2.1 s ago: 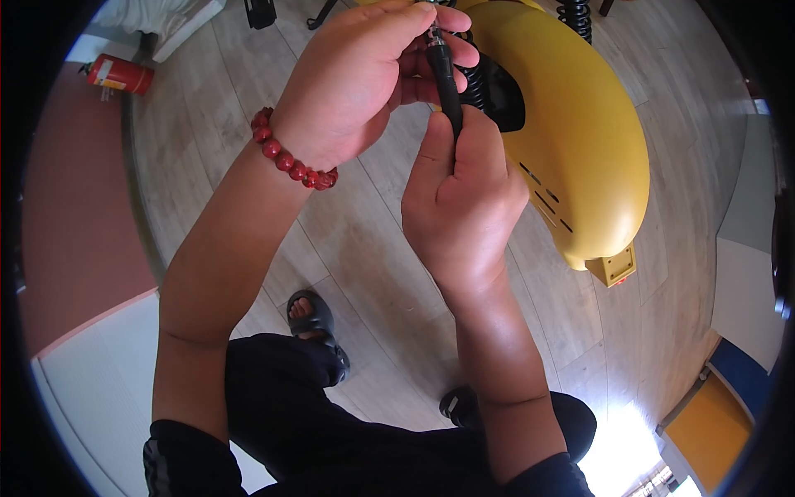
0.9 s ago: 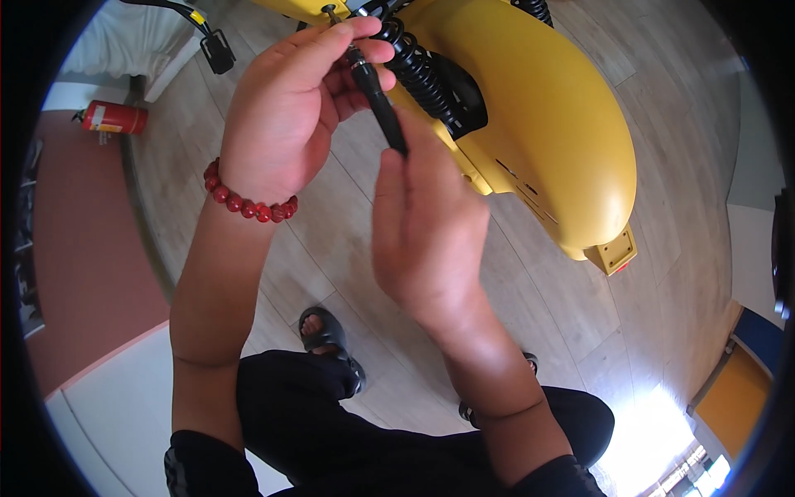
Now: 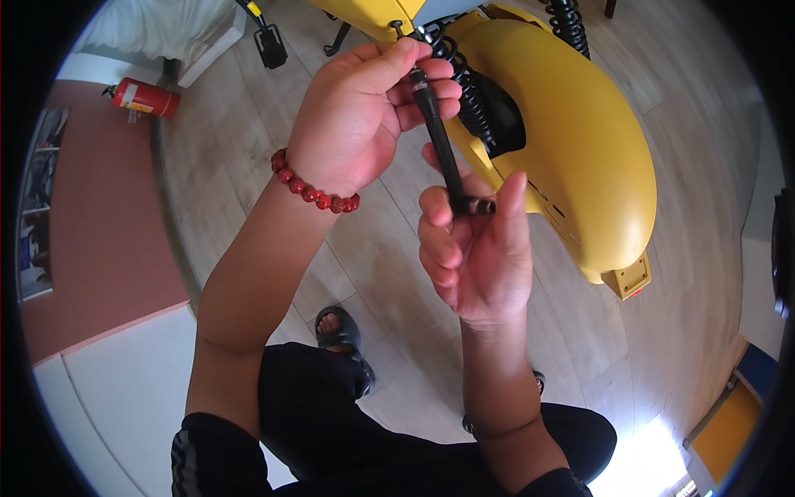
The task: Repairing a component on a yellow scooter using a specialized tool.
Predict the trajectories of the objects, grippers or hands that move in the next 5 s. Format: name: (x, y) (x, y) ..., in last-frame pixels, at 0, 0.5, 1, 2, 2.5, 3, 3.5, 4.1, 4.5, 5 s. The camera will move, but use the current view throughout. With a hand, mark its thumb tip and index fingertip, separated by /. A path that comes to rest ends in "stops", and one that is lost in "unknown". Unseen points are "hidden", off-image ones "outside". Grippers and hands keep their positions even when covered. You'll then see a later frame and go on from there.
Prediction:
black ratchet screwdriver: (435, 124) (452, 121) (432, 121) (463, 142) (473, 227) (446, 254) hidden hidden hidden hidden
left hand: (402, 41)/(432, 52) (407, 44)/(436, 54) (399, 42)/(429, 50) (325, 23)/(358, 24) (313, 19)/(336, 25) (332, 29)/(350, 30) (372, 87)/(375, 87) (405, 439)/(404, 444) (656, 420)/(624, 420) (631, 301)/(618, 295)
right hand: (517, 174)/(440, 146) (473, 165)/(459, 134) (441, 172)/(461, 150) (455, 196)/(462, 178) (455, 293)/(478, 259) (435, 317)/(455, 263) unknown

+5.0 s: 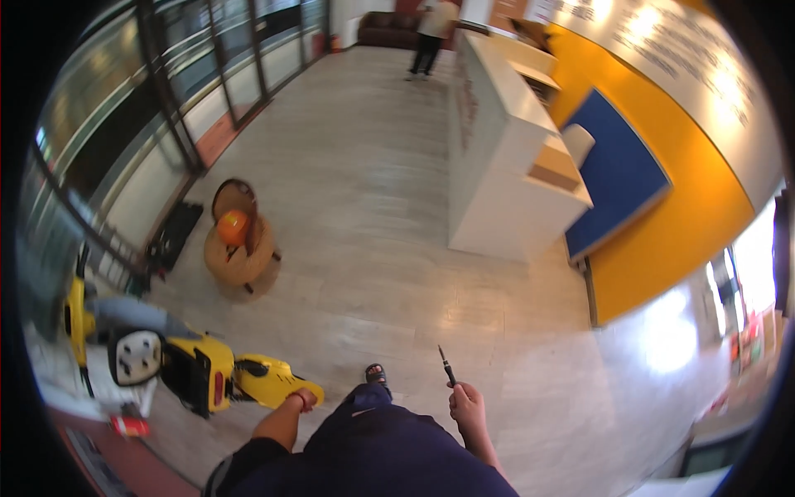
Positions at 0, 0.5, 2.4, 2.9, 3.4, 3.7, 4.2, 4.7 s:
black ratchet screwdriver: (448, 370) (442, 298) (428, 243) (427, 249) (426, 254) (430, 249) (400, 238) (338, 244)
left hand: (322, 406)/(319, 407) (351, 344)/(353, 349) (654, 184)/(646, 191) (419, 291)/(408, 290) (447, 297)/(448, 303) (418, 329)/(416, 339) (434, 415)/(440, 418) (338, 368)/(340, 371)
right hand: (458, 386)/(449, 387) (457, 305)/(449, 311) (443, 244)/(439, 254) (442, 249)/(437, 259) (439, 252)/(436, 261) (443, 247)/(440, 256) (414, 235)/(412, 243) (352, 238)/(352, 248)

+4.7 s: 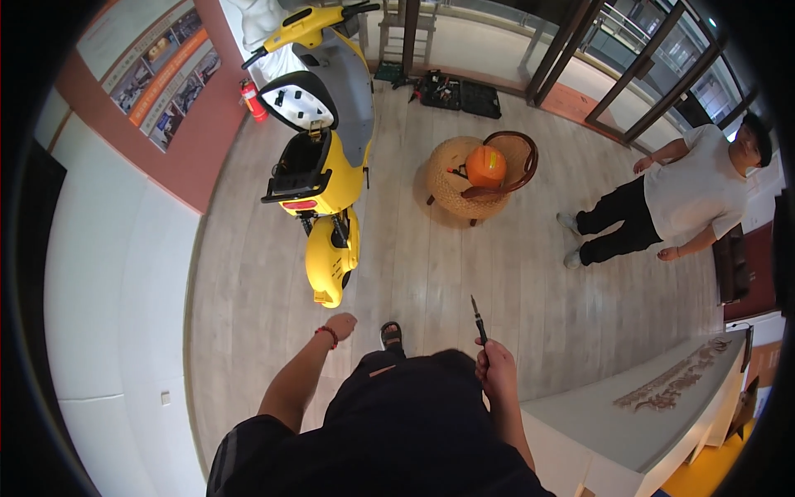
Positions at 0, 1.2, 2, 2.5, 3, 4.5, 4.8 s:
black ratchet screwdriver: (479, 326) (482, 156) (452, 139) (473, 131) (473, 125) (480, 125) (471, 123)
left hand: (353, 324)/(352, 325) (358, 250)/(356, 257) (347, 226)/(348, 230) (345, 192)/(343, 195) outside (389, 207)/(384, 211) (395, 211)/(389, 214)
right hand: (489, 343)/(477, 343) (490, 163)/(482, 168) (463, 145)/(455, 149) (485, 137)/(477, 140) (484, 128)/(475, 134) (492, 129)/(484, 134) (484, 127)/(476, 132)

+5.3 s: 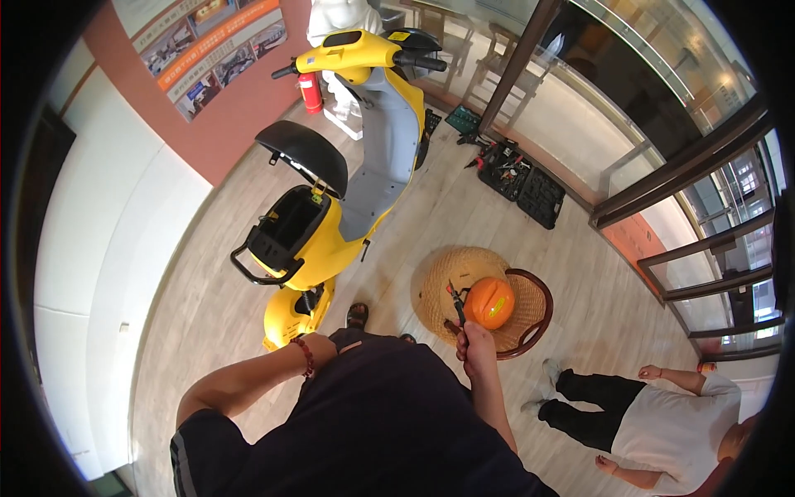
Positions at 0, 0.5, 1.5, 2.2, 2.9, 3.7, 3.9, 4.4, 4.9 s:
black ratchet screwdriver: (460, 311) (461, 312) (447, 354) (364, 438) (396, 457) (411, 450) (412, 450) (407, 450) (398, 446)
left hand: (321, 365)/(319, 361) (324, 362)/(322, 356) (325, 421)/(312, 422) (312, 474)/(326, 468) (321, 496)/(339, 485) (299, 485)/(295, 481) (295, 496)/(289, 488) (301, 489)/(301, 480) unknown
right hand: (469, 322)/(457, 324) (470, 324)/(457, 326) (456, 367)/(446, 369) (373, 450)/(365, 450) (403, 468)/(394, 466) (419, 462)/(409, 461) (419, 463)/(409, 461) (415, 462)/(406, 461) (406, 457)/(396, 457)

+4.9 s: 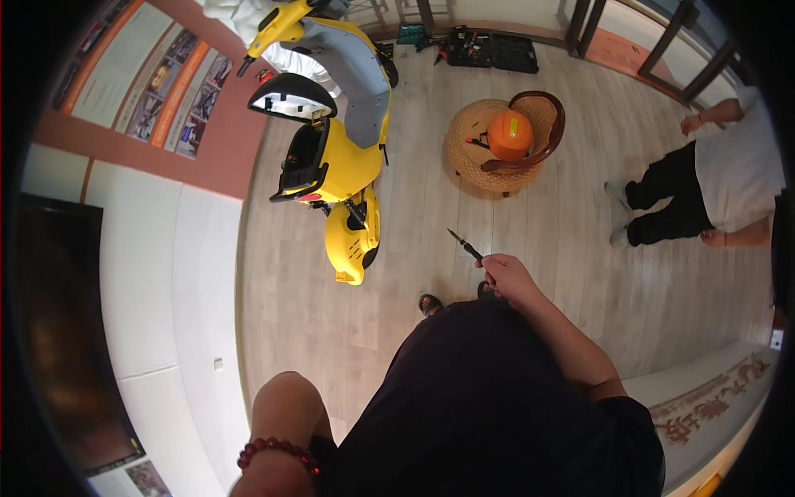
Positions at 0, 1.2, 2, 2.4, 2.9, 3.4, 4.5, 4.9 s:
black ratchet screwdriver: (471, 250) (483, 259) (482, 258) (481, 256) (481, 257) (477, 257) (433, 264) (429, 255)
left hand: outside outside outside outside (407, 330)/(402, 310) (411, 337)/(407, 321) (378, 336)/(378, 323) (377, 319)/(377, 310)
right hand: (486, 259)/(477, 268) (496, 271)/(487, 278) (497, 270)/(488, 277) (495, 269)/(486, 275) (498, 269)/(487, 276) (495, 266)/(485, 275) (447, 274)/(440, 283) (443, 261)/(436, 270)

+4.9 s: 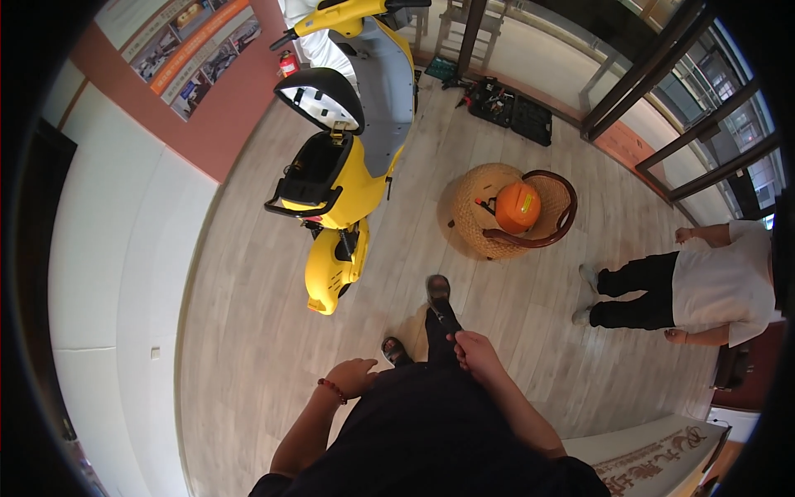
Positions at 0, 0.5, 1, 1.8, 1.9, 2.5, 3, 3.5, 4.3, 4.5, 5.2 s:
black ratchet screwdriver: (446, 324) (465, 241) (488, 207) (438, 210) (437, 212) (475, 188) (498, 143) (477, 114) (472, 49) (461, 50) (452, 44)
left hand: (376, 375)/(374, 363) (395, 309)/(393, 299) (432, 259)/(430, 256) (414, 201)/(428, 204) (405, 200)/(420, 202) (405, 230)/(404, 228) (392, 154)/(390, 148) (399, 121)/(398, 122) (429, 77)/(425, 82) (432, 82)/(429, 87) (436, 90)/(431, 97)
right hand: (459, 333)/(449, 340) (478, 249)/(469, 258) (502, 216)/(491, 223) (461, 215)/(452, 226) (460, 216)/(452, 227) (488, 194)/(482, 202) (507, 150)/(500, 156) (486, 120)/(480, 125) (483, 50)/(479, 55) (472, 49)/(469, 55) (462, 42)/(461, 47)

